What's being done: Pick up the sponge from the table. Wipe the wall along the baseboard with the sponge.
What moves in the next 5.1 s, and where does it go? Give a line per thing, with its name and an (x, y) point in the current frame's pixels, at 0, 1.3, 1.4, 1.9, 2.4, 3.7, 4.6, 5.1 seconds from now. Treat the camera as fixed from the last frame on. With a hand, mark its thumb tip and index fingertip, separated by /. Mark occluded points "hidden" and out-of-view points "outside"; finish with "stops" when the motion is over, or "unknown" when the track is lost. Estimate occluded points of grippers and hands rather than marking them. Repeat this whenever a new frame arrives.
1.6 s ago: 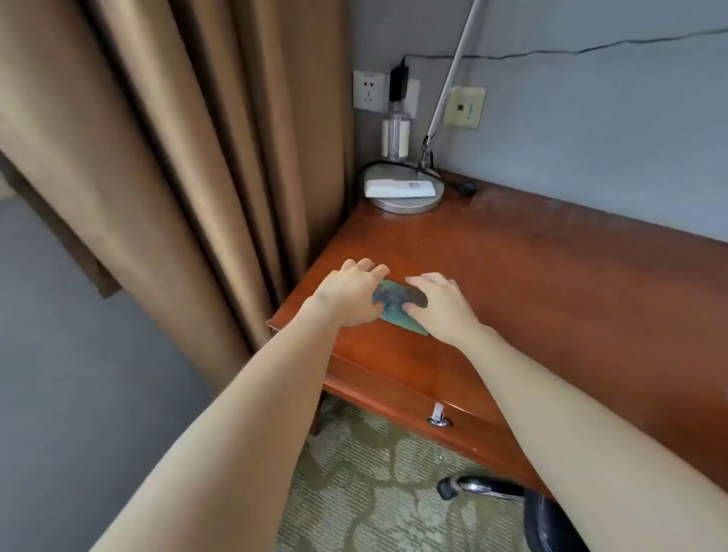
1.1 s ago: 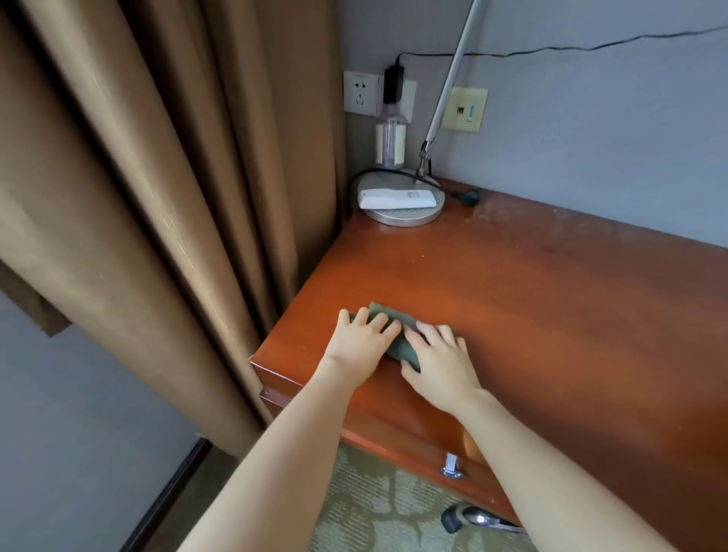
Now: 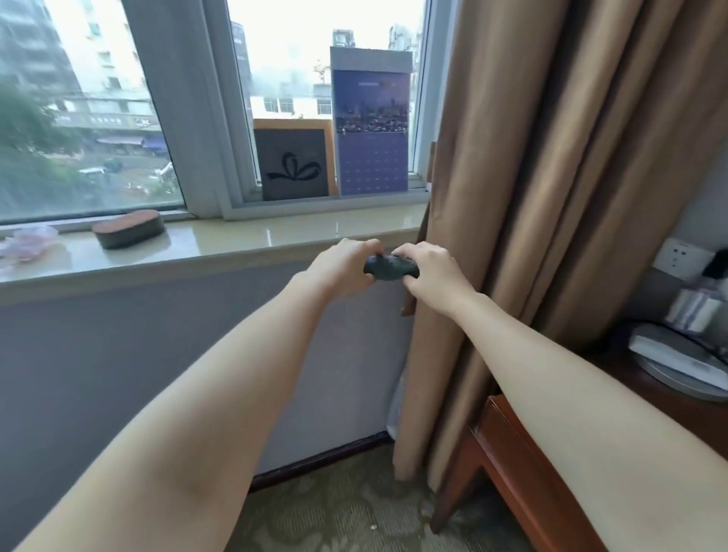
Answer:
dark green sponge: (390, 266) (365, 430) (366, 437) (369, 447) (375, 445) (376, 441) (381, 439) (382, 440)
left hand: (370, 272)/(378, 256) (357, 431)/(360, 420) (358, 439)/(361, 428) (362, 448)/(363, 437) (367, 464)/(368, 450) (369, 447)/(370, 444) (375, 449)/(376, 447) (375, 450)/(378, 451)
right hand: (409, 272)/(390, 256) (370, 432)/(366, 420) (370, 439)/(367, 426) (374, 448)/(370, 437) (382, 447)/(378, 439) (389, 446)/(383, 439) (394, 446)/(388, 437) (395, 445)/(389, 437)

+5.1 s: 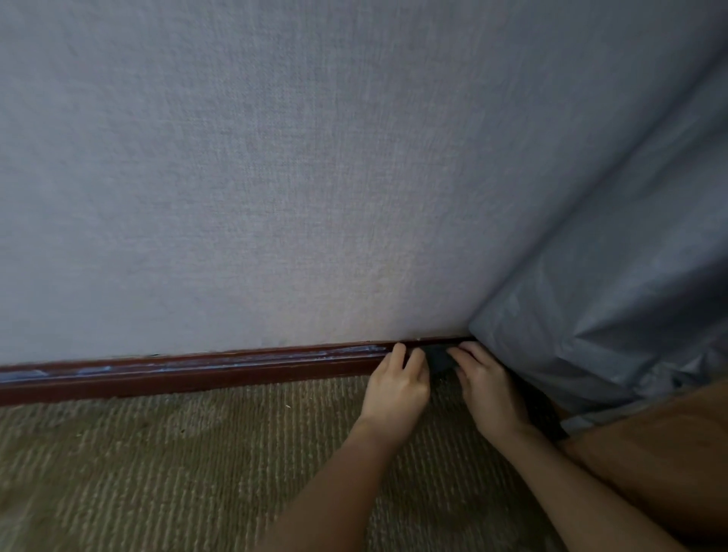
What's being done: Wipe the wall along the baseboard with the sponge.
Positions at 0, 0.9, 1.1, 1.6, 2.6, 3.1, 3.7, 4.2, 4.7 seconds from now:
dark green sponge: (438, 359) (436, 360) (415, 362) (393, 362) (377, 356) (375, 359) (387, 361) (377, 364) (388, 362)
left hand: (414, 380)/(418, 385) (414, 381)/(414, 385) (392, 382)/(393, 382) (366, 373)/(370, 369) (352, 362)/(356, 366) (348, 372)/(351, 363) (355, 378)/(363, 363) (348, 373)/(354, 358) (360, 371)/(365, 362)
right hand: (468, 381)/(455, 356) (466, 385)/(453, 359) (446, 392)/(435, 365) (423, 386)/(412, 360) (396, 380)/(387, 355) (402, 374)/(391, 356) (415, 377)/(403, 358) (407, 374)/(396, 362) (417, 373)/(404, 356)

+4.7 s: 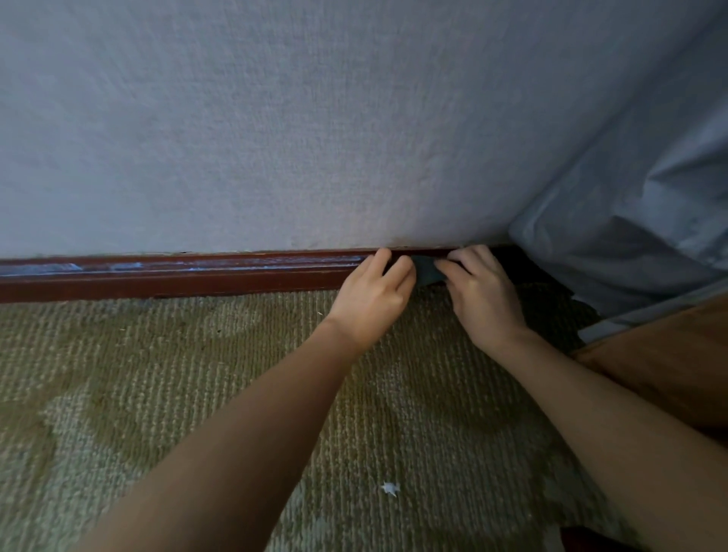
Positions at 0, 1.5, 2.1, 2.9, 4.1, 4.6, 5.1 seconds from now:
dark green sponge: (427, 270) (475, 267) (431, 270) (398, 270) (391, 271) (376, 272) (368, 273)
left hand: (397, 276)/(402, 268) (446, 282)/(444, 288) (398, 283)/(403, 280) (370, 277)/(371, 270) (362, 276)/(358, 282) (349, 278)/(351, 273) (337, 282)/(339, 281)
right hand: (457, 283)/(444, 265) (504, 285)/(492, 267) (465, 287)/(452, 272) (433, 289)/(421, 269) (418, 284)/(408, 266) (411, 292)/(398, 269) (400, 289)/(387, 268)

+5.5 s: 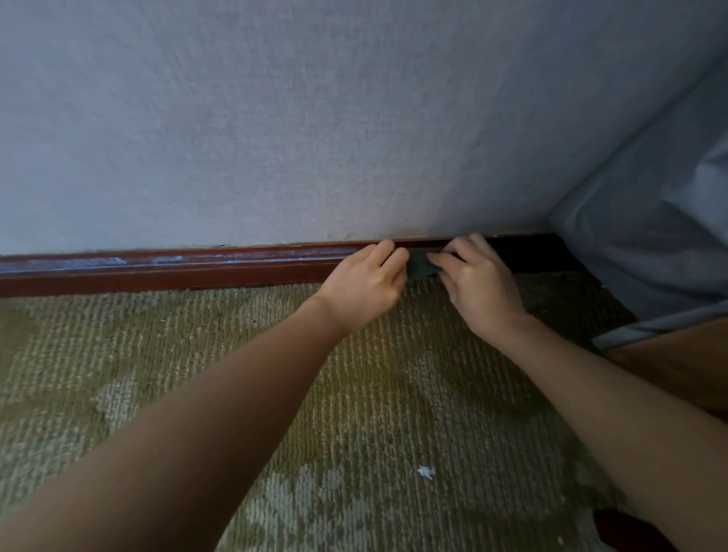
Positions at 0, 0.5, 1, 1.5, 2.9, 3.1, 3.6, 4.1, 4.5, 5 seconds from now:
dark green sponge: (420, 264) (398, 266) (397, 271) (393, 263) (416, 264) (431, 267) (431, 266) (401, 257) (363, 265) (370, 260)
left hand: (393, 270)/(390, 273) (373, 273)/(365, 272) (368, 280)/(369, 273) (358, 272)/(362, 262) (386, 266)/(385, 273) (396, 285)/(397, 285) (398, 271)/(395, 278) (367, 262)/(371, 255) (327, 273)/(333, 260) (329, 267)/(337, 257)
right hand: (448, 276)/(437, 260) (420, 266)/(415, 252) (431, 289)/(421, 272) (423, 279)/(411, 264) (450, 273)/(442, 267) (464, 270)/(456, 267) (469, 279)/(456, 271) (436, 277)/(425, 260) (403, 278)/(393, 264) (411, 280)/(395, 259)

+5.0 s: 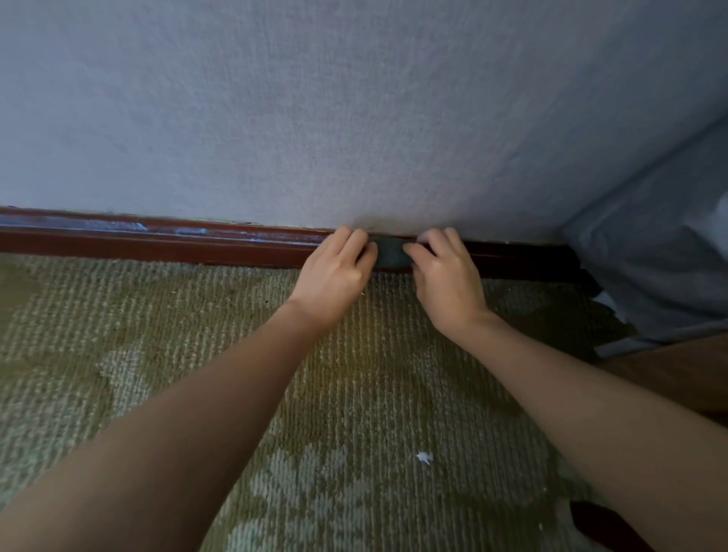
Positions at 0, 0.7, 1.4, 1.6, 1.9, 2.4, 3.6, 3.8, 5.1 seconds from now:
dark green sponge: (391, 253) (386, 255) (394, 255) (375, 254) (389, 256) (395, 256) (361, 272) (358, 269) (347, 254)
left hand: (355, 255)/(360, 247) (352, 259)/(358, 252) (366, 253)/(369, 257) (349, 253)/(352, 251) (362, 252)/(367, 249) (369, 255)/(369, 260) (328, 271)/(328, 277) (318, 268)/(320, 273) (318, 249)/(320, 246)
right hand: (426, 276)/(414, 255) (423, 277)/(409, 257) (418, 259)/(410, 249) (403, 269)/(395, 253) (415, 273)/(402, 259) (419, 273)/(408, 259) (384, 291)/(378, 273) (381, 291)/(374, 267) (378, 263)/(368, 243)

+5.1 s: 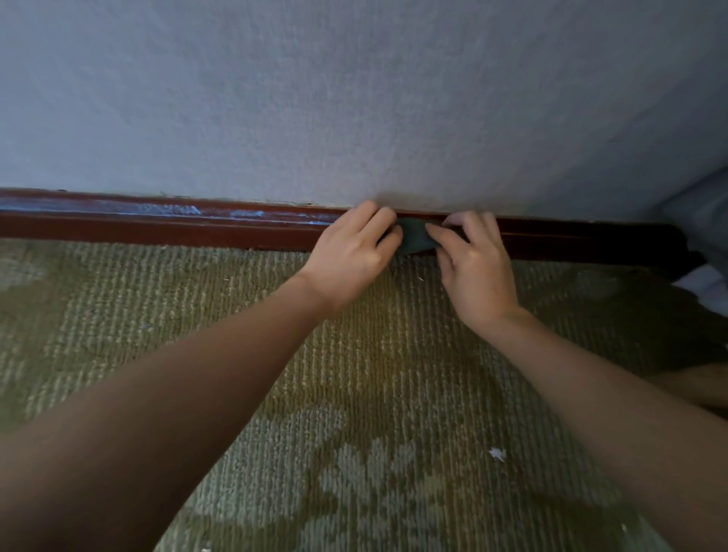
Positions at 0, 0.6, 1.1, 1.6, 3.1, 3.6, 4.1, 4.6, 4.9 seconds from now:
dark green sponge: (415, 237) (399, 237) (396, 236) (387, 237) (382, 238) (387, 240) (399, 238) (384, 241) (415, 239)
left hand: (386, 232)/(385, 228) (373, 229)/(366, 238) (375, 237)/(371, 242) (360, 232)/(359, 229) (353, 233)/(356, 227) (359, 237)/(361, 238) (367, 233)/(374, 229) (356, 235)/(358, 235) (383, 237)/(390, 232)
right hand: (447, 246)/(437, 225) (431, 256)/(418, 234) (424, 258)/(413, 243) (418, 258)/(408, 238) (413, 256)/(403, 241) (421, 255)/(407, 232) (430, 252)/(416, 230) (416, 251)/(403, 233) (448, 250)/(434, 228)

